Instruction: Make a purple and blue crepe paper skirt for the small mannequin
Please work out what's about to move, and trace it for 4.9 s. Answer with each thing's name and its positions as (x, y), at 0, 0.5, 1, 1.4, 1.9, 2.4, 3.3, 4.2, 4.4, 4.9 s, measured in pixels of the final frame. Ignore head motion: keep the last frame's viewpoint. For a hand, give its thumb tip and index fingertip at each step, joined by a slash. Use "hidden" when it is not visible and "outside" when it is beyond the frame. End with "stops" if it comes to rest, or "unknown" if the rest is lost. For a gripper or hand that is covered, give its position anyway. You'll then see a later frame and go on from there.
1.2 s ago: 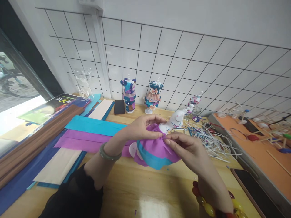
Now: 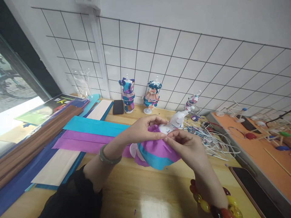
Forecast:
small white mannequin: (168, 127) (166, 125) (166, 126) (156, 115) (153, 114) (163, 123) (168, 124) (172, 123) stops
purple and blue crepe paper skirt: (158, 151) (157, 147) (157, 150) (152, 134) (149, 134) (151, 146) (154, 147) (157, 145) stops
left hand: (166, 138)/(168, 124) (163, 132)/(164, 121) (163, 135)/(165, 121) (158, 119)/(154, 115) (155, 116)/(152, 113) (159, 129)/(161, 119) (162, 131)/(163, 122) stops
right hand: (163, 138)/(166, 139) (164, 136)/(163, 139) (167, 140)/(164, 140) (156, 148)/(158, 136) (153, 150)/(148, 147) (168, 130)/(163, 135) (163, 135)/(164, 140) (167, 132)/(168, 137) stops

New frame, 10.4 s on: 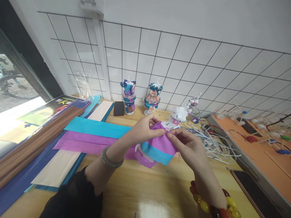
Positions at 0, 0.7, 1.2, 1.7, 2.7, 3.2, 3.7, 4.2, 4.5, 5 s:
small white mannequin: (170, 124) (171, 124) (171, 125) (171, 124) (170, 127) (159, 115) (158, 114) (161, 120) (162, 122) (162, 127)
purple and blue crepe paper skirt: (159, 146) (158, 145) (159, 147) (160, 147) (159, 147) (155, 133) (153, 132) (148, 144) (147, 148) (143, 154)
left hand: (166, 132)/(161, 124) (165, 132)/(160, 124) (166, 133)/(161, 125) (167, 132)/(163, 125) (169, 131)/(162, 127) (158, 118)/(152, 119) (157, 117)/(152, 118) (156, 123)/(153, 121) (157, 124)/(154, 122) (154, 130)/(153, 126)
right hand: (168, 135)/(168, 136) (168, 136)/(169, 140) (168, 138)/(166, 139) (169, 134)/(169, 136) (166, 134)/(172, 139) (159, 145)/(162, 131) (153, 147)/(149, 145) (171, 130)/(164, 135) (165, 138)/(165, 149) (160, 162)/(160, 164)

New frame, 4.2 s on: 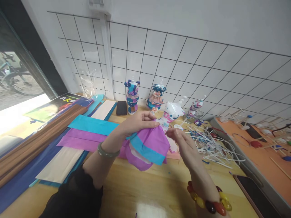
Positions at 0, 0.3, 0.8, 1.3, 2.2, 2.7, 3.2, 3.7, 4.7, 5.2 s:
small white mannequin: (165, 121) (166, 123) (167, 128) (168, 126) (170, 128) (172, 126) (175, 125) (178, 125) (176, 125) (175, 125)
purple and blue crepe paper skirt: (151, 144) (151, 148) (147, 154) (154, 149) (159, 152) (162, 149) (166, 148) (167, 148) (166, 147) (165, 146)
left hand: (160, 124)/(157, 121) (161, 125)/(158, 123) (159, 130)/(157, 126) (162, 129)/(158, 124) (164, 132)/(161, 126) (167, 130)/(163, 126) (170, 129)/(166, 125) (172, 130)/(170, 125) (170, 132)/(168, 124) (169, 130)/(166, 122)
right hand: (175, 131)/(168, 136) (169, 139)/(168, 150) (163, 163)/(163, 164) (171, 154)/(171, 159) (163, 141)/(166, 145) (167, 140)/(172, 148) (172, 136)/(175, 146) (174, 135)/(179, 147) (173, 135)/(174, 143) (172, 138)/(172, 143)

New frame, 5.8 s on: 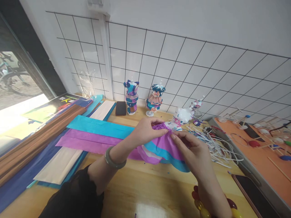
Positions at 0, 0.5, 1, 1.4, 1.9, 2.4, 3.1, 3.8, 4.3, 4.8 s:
small white mannequin: (175, 124) (176, 124) (175, 124) (176, 125) (176, 125) (173, 126) (158, 114) (160, 116) (158, 113) (165, 125)
purple and blue crepe paper skirt: (165, 146) (167, 147) (166, 147) (167, 147) (166, 148) (164, 149) (155, 132) (157, 133) (154, 133) (156, 151)
left hand: (169, 132)/(166, 123) (171, 132)/(170, 125) (171, 132)/(170, 124) (172, 132)/(171, 125) (173, 134)/(168, 126) (170, 132)/(165, 128) (158, 118)/(152, 117) (160, 120)/(154, 118) (158, 118)/(153, 116) (161, 129)/(161, 123)
right hand: (172, 137)/(170, 135) (172, 139)/(169, 136) (173, 135)/(173, 134) (173, 135)/(174, 134) (172, 135)/(175, 135) (172, 136)/(173, 139) (157, 146)/(154, 143) (148, 148)/(145, 143) (153, 154)/(148, 153) (171, 140)/(170, 150)

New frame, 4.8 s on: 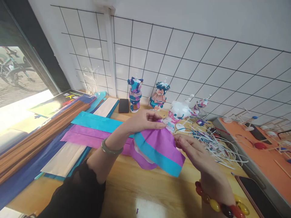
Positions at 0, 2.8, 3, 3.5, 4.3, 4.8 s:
small white mannequin: (170, 123) (168, 115) (179, 124) (173, 118) (179, 125) (178, 125)
purple and blue crepe paper skirt: (160, 148) (154, 143) (163, 151) (164, 148) (170, 152) (169, 152)
left hand: (166, 127)/(165, 121) (164, 120)/(161, 111) (174, 130)/(173, 122) (169, 123)/(166, 118) (174, 132)/(170, 127) (175, 131)/(170, 125)
right hand: (176, 138)/(174, 148) (216, 132)/(218, 126) (199, 130)/(194, 127) (179, 146)/(178, 149) (176, 139)/(177, 145) (175, 137)/(175, 141)

